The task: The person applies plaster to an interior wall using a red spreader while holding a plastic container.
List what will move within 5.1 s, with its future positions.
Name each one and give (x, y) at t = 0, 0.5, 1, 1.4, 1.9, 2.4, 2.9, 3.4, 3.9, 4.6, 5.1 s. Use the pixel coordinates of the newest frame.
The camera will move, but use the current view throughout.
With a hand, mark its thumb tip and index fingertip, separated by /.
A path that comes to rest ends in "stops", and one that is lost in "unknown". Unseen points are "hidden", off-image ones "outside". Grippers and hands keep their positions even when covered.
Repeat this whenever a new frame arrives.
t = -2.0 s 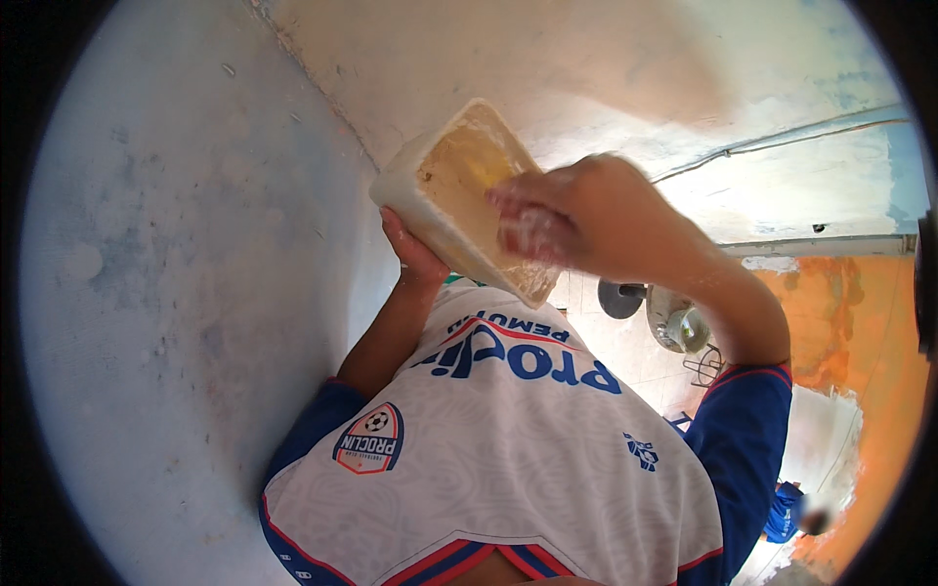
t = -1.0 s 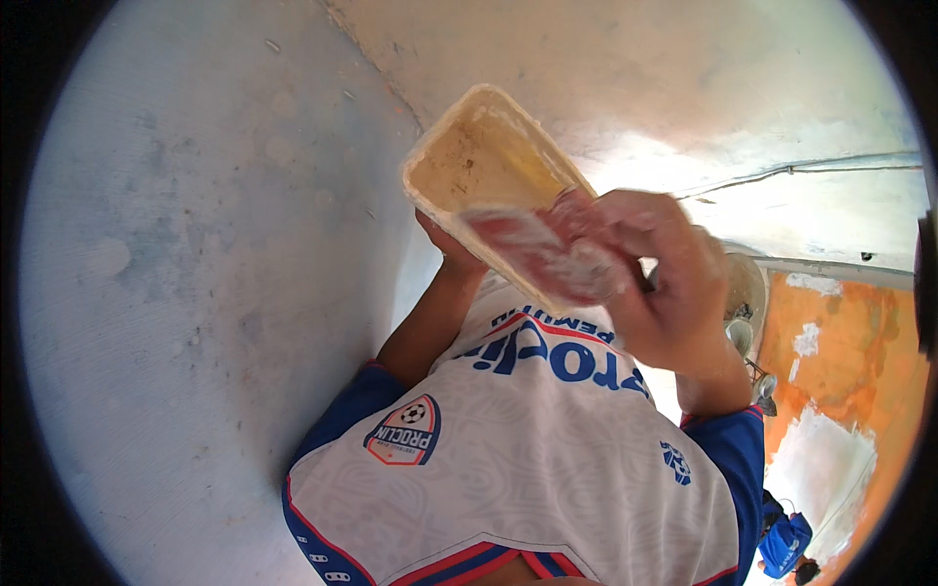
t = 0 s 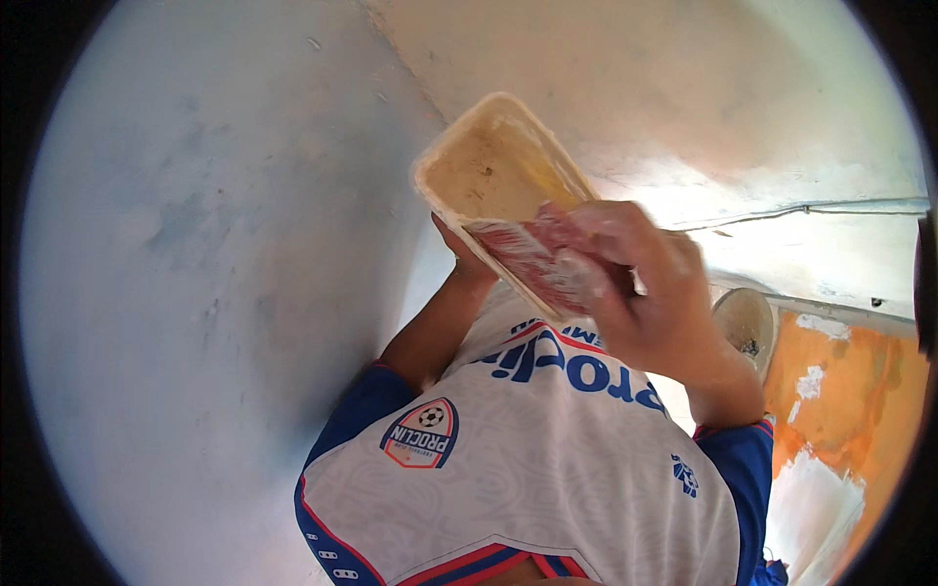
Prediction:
rectangular plastic container: (498, 190) (493, 218) (502, 223) (497, 213) (513, 224) (542, 229) (553, 226) (544, 226) (549, 231) (522, 221) (537, 212)
red plaster spreader: (536, 261) (605, 240) (589, 285) (585, 272) (592, 286) (628, 276) (643, 257) (618, 239) (604, 233) (567, 205) (569, 165)
left hand: (432, 194)/(477, 154) (461, 194)/(515, 159) (483, 200)/(536, 165) (486, 201)/(538, 167) (474, 227)/(519, 184) (480, 217)/(522, 182) (487, 208)/(537, 169) (472, 207)/(526, 161) (471, 210)/(516, 165) (448, 199)/(498, 156) (472, 171)/(532, 137)
right hand: (591, 243)/(586, 212) (638, 229)/(640, 189) (634, 254)/(638, 214) (629, 265)/(623, 228) (631, 268)/(623, 234) (660, 247)/(666, 209) (679, 230)/(681, 192) (661, 212)/(659, 175) (633, 215)/(630, 174) (604, 191)/(603, 152) (613, 181)/(616, 148)

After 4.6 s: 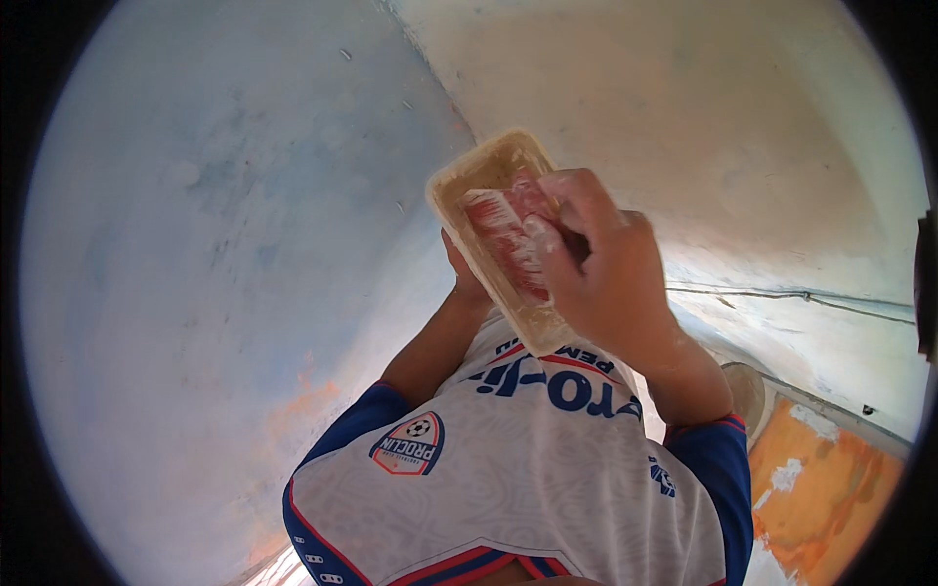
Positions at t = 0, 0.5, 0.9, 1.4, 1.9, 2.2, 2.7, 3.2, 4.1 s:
rectangular plastic container: (510, 239) (520, 233) (538, 245) (524, 244) (525, 207) (535, 214) (534, 221) (522, 196) (530, 212)
red plaster spreader: (511, 230) (529, 195) (526, 196) (531, 227) (536, 242) (550, 232) (584, 226) (547, 232) (559, 219)
left hand: (449, 202)/(503, 174) (470, 182)/(533, 163) (480, 187)/(543, 171) (478, 181)/(534, 170) (477, 168)/(529, 163) (476, 174)/(530, 175) (478, 173)/(532, 170) (458, 157)/(510, 138) (464, 167)/(515, 153)
right hand: (555, 225)/(556, 189) (571, 218)/(576, 187) (575, 221)/(565, 187) (589, 250)/(564, 220) (590, 260)/(567, 229) (592, 248)/(578, 217) (623, 234)/(611, 196) (590, 237)/(570, 202) (602, 226)/(586, 188)

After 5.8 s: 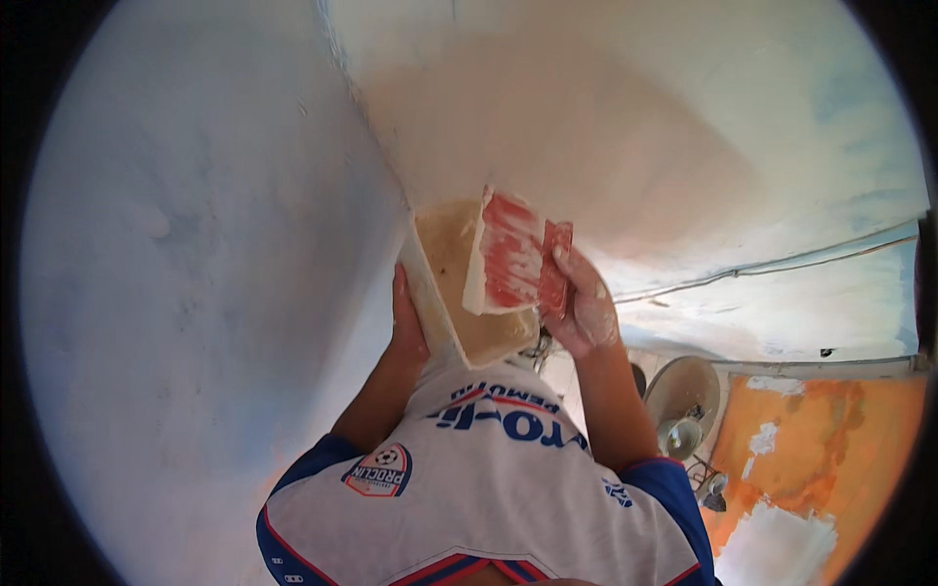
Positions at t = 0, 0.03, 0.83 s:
red plaster spreader: (516, 256) (516, 255) (683, 126)
right hand: (561, 249)/(538, 229) (563, 251)/(539, 228) (716, 179)/(708, 104)

